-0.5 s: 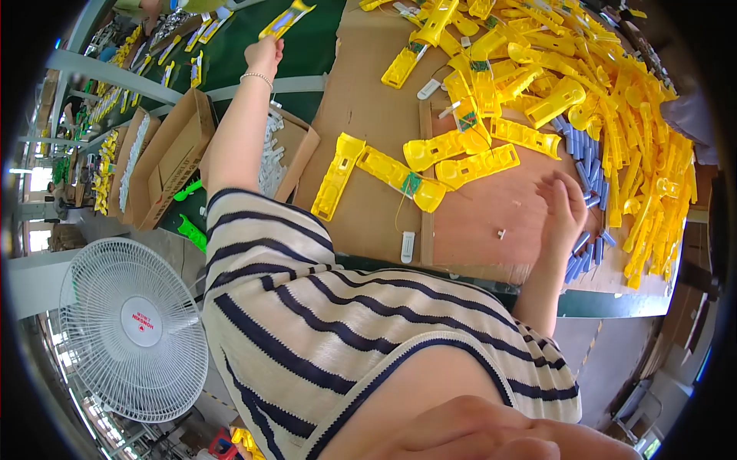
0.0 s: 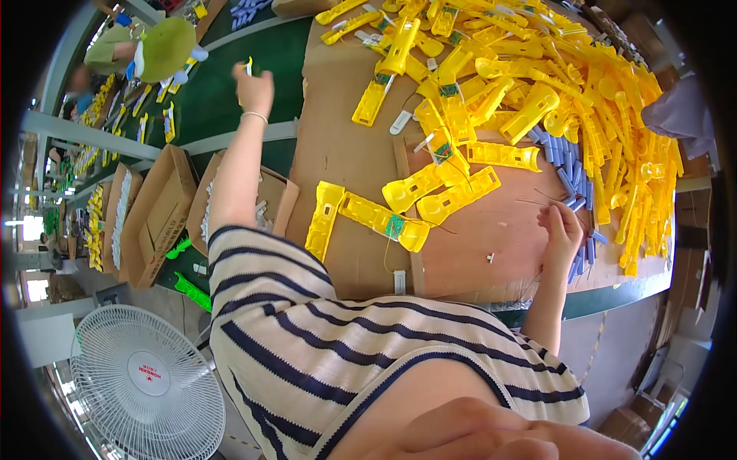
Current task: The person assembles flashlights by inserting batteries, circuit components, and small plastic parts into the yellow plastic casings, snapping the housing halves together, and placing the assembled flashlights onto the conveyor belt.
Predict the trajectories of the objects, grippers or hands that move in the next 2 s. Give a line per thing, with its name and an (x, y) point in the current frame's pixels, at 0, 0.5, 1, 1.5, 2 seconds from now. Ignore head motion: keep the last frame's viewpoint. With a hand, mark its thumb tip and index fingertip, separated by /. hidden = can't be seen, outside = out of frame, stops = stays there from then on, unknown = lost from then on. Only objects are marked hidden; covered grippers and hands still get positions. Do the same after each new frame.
yellow flashlight casing with circuit board: (248, 71) (358, 106) (336, 229) (331, 217) (402, 267)
wired cylindrical battery: (302, 78) (378, 101) (362, 370) (430, 309) (494, 235)
left hand: (263, 71)/(241, 64) (343, 123)/(334, 101) (245, 198)/(339, 117) (322, 207)/(319, 145) (374, 225)/(416, 218)
right hand: (554, 209)/(549, 202) (518, 218)/(516, 209) (396, 317)/(372, 236) (423, 300)/(413, 286) (480, 264)/(459, 249)

